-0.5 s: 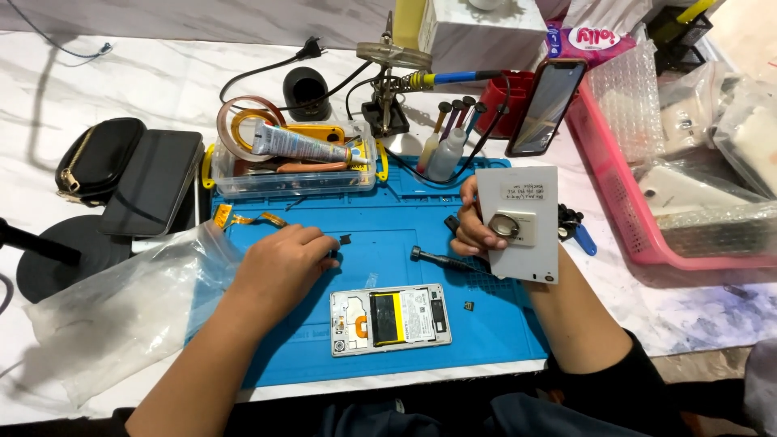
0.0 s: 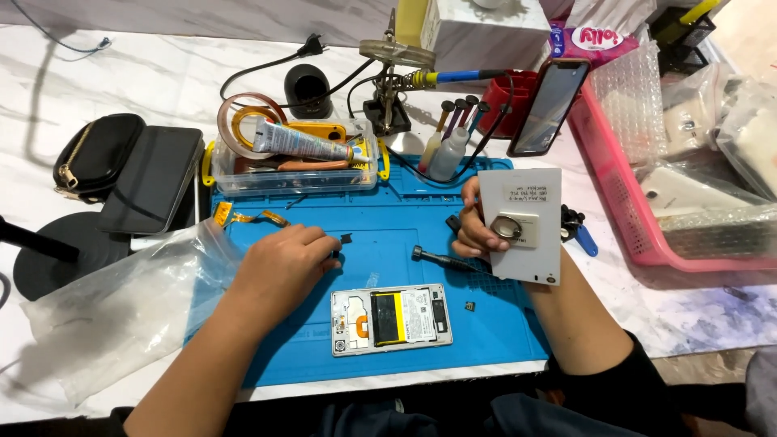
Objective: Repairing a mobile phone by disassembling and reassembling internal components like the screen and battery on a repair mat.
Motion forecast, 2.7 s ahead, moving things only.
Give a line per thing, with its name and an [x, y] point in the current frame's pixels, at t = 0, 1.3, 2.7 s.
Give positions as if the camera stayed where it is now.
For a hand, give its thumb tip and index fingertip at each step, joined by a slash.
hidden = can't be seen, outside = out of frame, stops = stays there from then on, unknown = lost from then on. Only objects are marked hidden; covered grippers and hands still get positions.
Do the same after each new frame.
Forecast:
white phone back cover with ring holder: [522, 226] [524, 229] [513, 205]
left hand: [334, 260]/[331, 249] [336, 263]/[333, 253] [358, 271]/[357, 262]
right hand: [533, 193]/[472, 191] [521, 193]/[470, 193] [557, 152]/[492, 151]

